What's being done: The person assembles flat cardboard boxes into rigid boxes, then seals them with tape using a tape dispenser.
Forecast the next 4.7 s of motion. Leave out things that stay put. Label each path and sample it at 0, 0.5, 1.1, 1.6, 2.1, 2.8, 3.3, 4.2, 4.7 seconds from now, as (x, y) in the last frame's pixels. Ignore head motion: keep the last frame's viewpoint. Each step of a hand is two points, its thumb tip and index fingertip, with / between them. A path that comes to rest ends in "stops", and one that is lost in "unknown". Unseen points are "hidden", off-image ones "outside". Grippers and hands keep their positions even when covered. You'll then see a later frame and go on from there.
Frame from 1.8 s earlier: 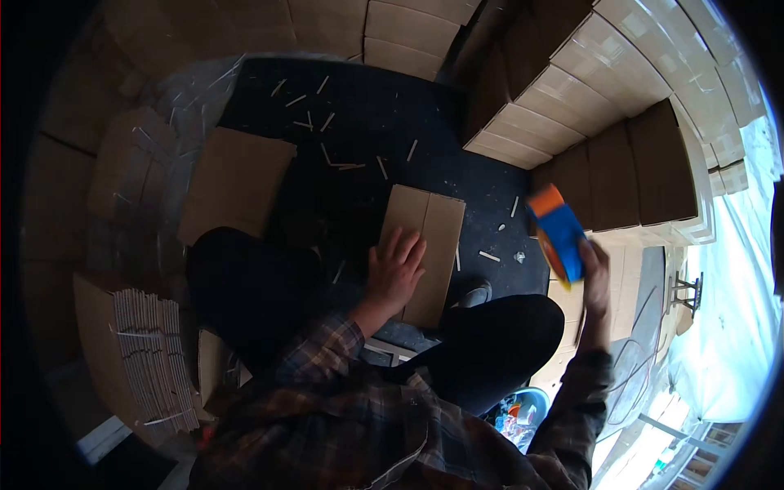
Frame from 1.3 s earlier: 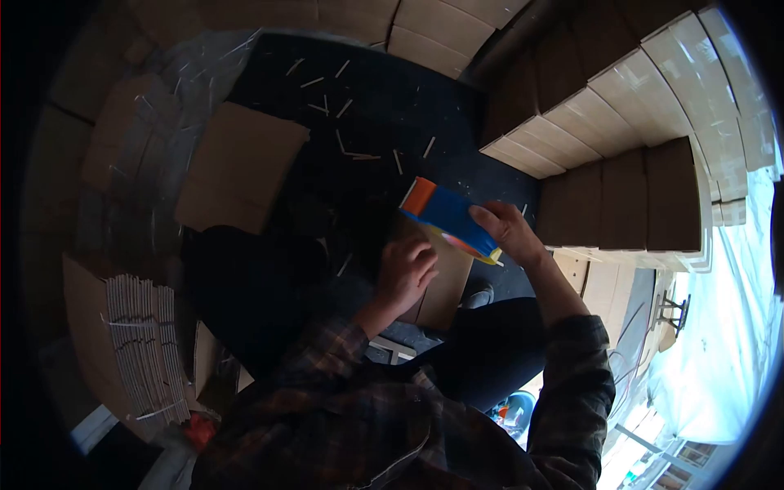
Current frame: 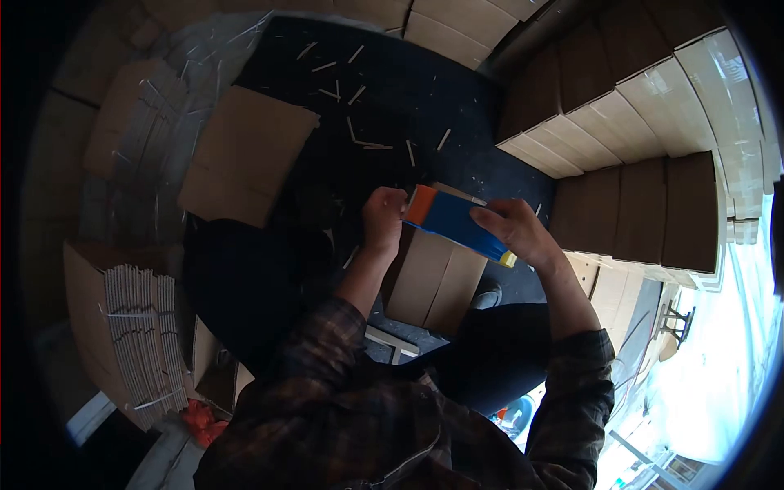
blue and orange tape dispenser: (456, 223) (464, 234) (469, 234) (469, 232) (467, 230) (475, 235) (472, 233) (488, 243) (564, 280)
left hand: (404, 192)/(403, 196) (394, 196)/(397, 201) (386, 214)/(389, 218) (420, 198)/(424, 202) (414, 207)/(417, 207) (432, 249)/(418, 212) (433, 247)/(423, 210) (459, 315)/(476, 299) (456, 312)/(475, 300)
right hand: (474, 209)/(479, 219) (475, 218)/(488, 231) (477, 214)/(492, 225) (476, 213)/(493, 224) (473, 209)/(490, 221) (492, 216)/(501, 232) (488, 213)/(501, 230) (486, 236)/(498, 243) (576, 283)/(571, 279)

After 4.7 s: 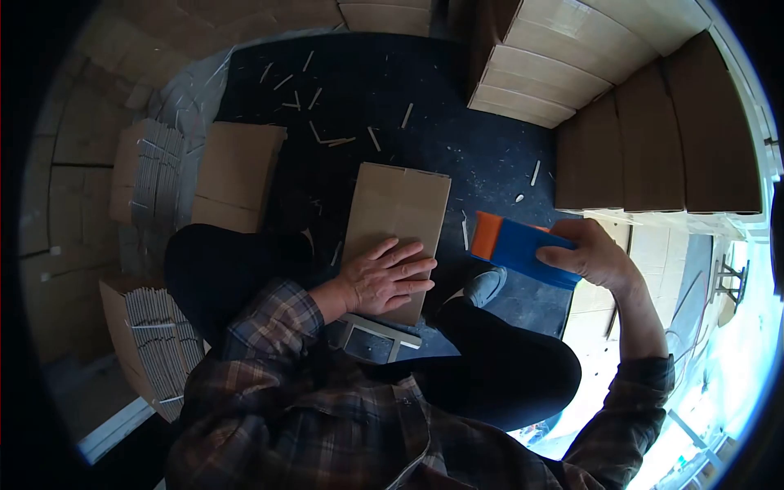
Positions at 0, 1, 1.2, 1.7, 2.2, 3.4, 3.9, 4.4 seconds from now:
blue and orange tape dispenser: (524, 250) (470, 227) (470, 239) (426, 314) (386, 316) (392, 298) (393, 296) (414, 306)
left hand: (409, 300)/(430, 284) (409, 301)/(431, 283) (407, 301)/(430, 283) (357, 269)/(394, 270) (351, 265)/(372, 267) (359, 253)/(372, 257) (338, 258)/(361, 254) (387, 305)/(359, 240)
right hand: (534, 253)/(543, 247) (455, 216)/(478, 208) (459, 234)/(483, 230) (442, 324)/(464, 304) (392, 319)/(419, 305) (386, 285)/(422, 293) (389, 284)/(427, 292) (413, 315)/(439, 300)

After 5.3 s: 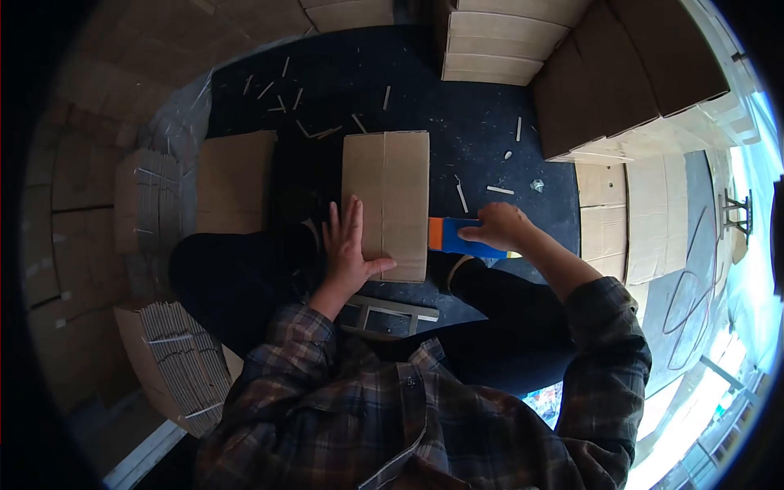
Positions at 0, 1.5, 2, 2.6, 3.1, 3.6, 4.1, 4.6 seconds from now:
blue and orange tape dispenser: (469, 238) (475, 185) (411, 104) (491, 201) (503, 181) (412, 214) (378, 224) (358, 223)
right hand: (461, 237)/(484, 231) (440, 177)/(459, 178) (401, 114)/(420, 98) (473, 198)/(496, 196) (501, 173)/(526, 179) (426, 206)/(446, 203) (375, 223)/(406, 215) (349, 216)/(385, 215)

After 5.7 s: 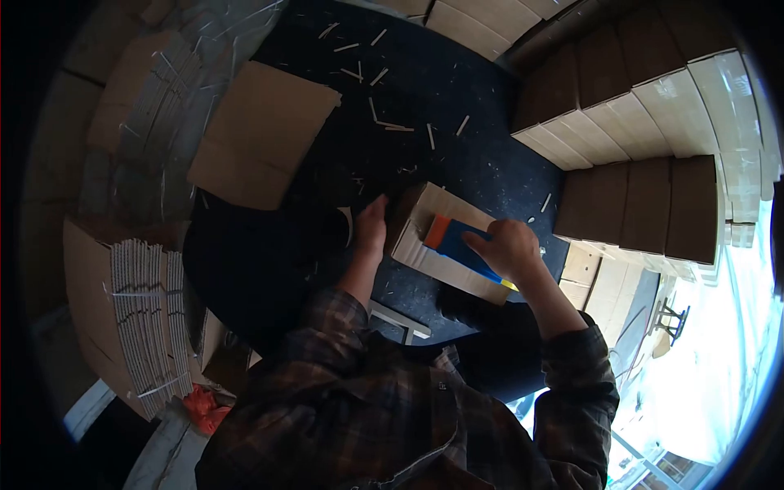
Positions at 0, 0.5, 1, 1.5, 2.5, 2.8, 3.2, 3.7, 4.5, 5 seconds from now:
blue and orange tape dispenser: (467, 249) (477, 251) (521, 275) (550, 288) (562, 296) (534, 280) (531, 272) (525, 301) stops
left hand: (382, 202)/(385, 198) (447, 239)/(417, 191) (442, 271)/(445, 219) (450, 273)/(453, 222) (502, 309)/(520, 261) (502, 307)/(520, 261) (505, 306)/(525, 262) (511, 307)/(522, 261) (483, 267)/(493, 234) (422, 191)/(426, 197)
right hand: (467, 237)/(492, 247) (464, 237)/(492, 245) (521, 274)/(529, 271) (551, 287)/(555, 281) (565, 295)/(569, 295) (536, 278)/(541, 276) (526, 268)/(527, 267) (508, 305)/(522, 301) (522, 243)/(540, 240) (526, 238)/(520, 228)

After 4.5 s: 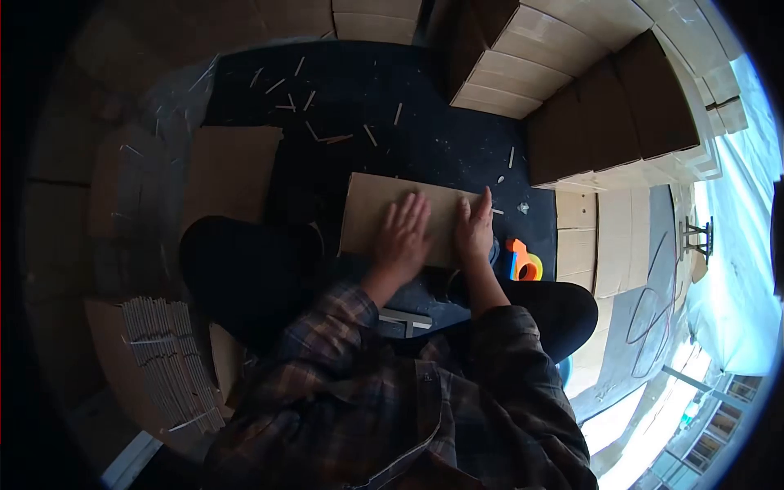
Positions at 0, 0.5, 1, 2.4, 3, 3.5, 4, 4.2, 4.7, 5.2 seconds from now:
closed brown cardboard box: (412, 222) (411, 222) (404, 224) (724, 114) (710, 102) (708, 86) stops
foldable brown cardboard box blank: (229, 180) (229, 180) (229, 180) (229, 180) (229, 180) (229, 180) (229, 180) (229, 180) (224, 187) (208, 116)
left hand: (431, 236)/(428, 200) (347, 184)/(362, 189) (335, 238)/(335, 233) (725, 147)/(743, 111) (706, 151)/(720, 104) (390, 108)/(380, 80) (217, 252)/(220, 254) (232, 257)/(236, 260) (231, 239)/(237, 242) (193, 127)/(201, 127)
right hand: (465, 200)/(490, 191) (469, 193)/(470, 187) (466, 206)/(489, 204) (753, 178)/(757, 174) (743, 172)/(741, 172) (610, 210)/(604, 201) (531, 210)/(528, 198) (529, 201)/(529, 194) (517, 199)/(519, 193) (521, 200)/(522, 188)

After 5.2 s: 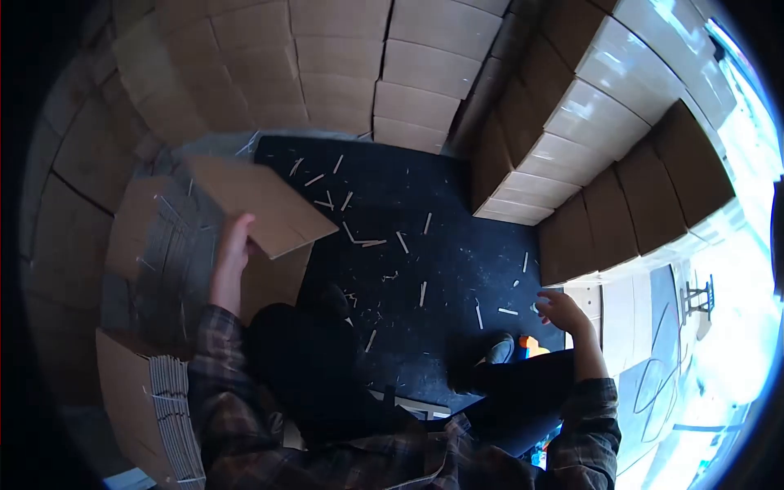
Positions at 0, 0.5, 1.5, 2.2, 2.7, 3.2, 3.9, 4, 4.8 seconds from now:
foldable brown cardboard box blank: (261, 203) (466, 237) (456, 306) (463, 318) (469, 319) (462, 315) stops
left hand: (250, 214)/(257, 215) (446, 323)/(433, 292) (456, 339)/(449, 317) (434, 294)/(428, 281) (483, 378)/(483, 356) (464, 344)/(458, 340) (481, 302)/(481, 280) (479, 302)/(478, 282) (490, 286)/(491, 280)
right hand: (539, 306)/(539, 296) (546, 282)/(530, 281) (461, 295)/(478, 261) (495, 321)/(512, 285) (493, 316)/(512, 280) (494, 317)/(514, 281) (497, 315)/(514, 282) (497, 313)/(515, 280) (488, 315)/(507, 278)

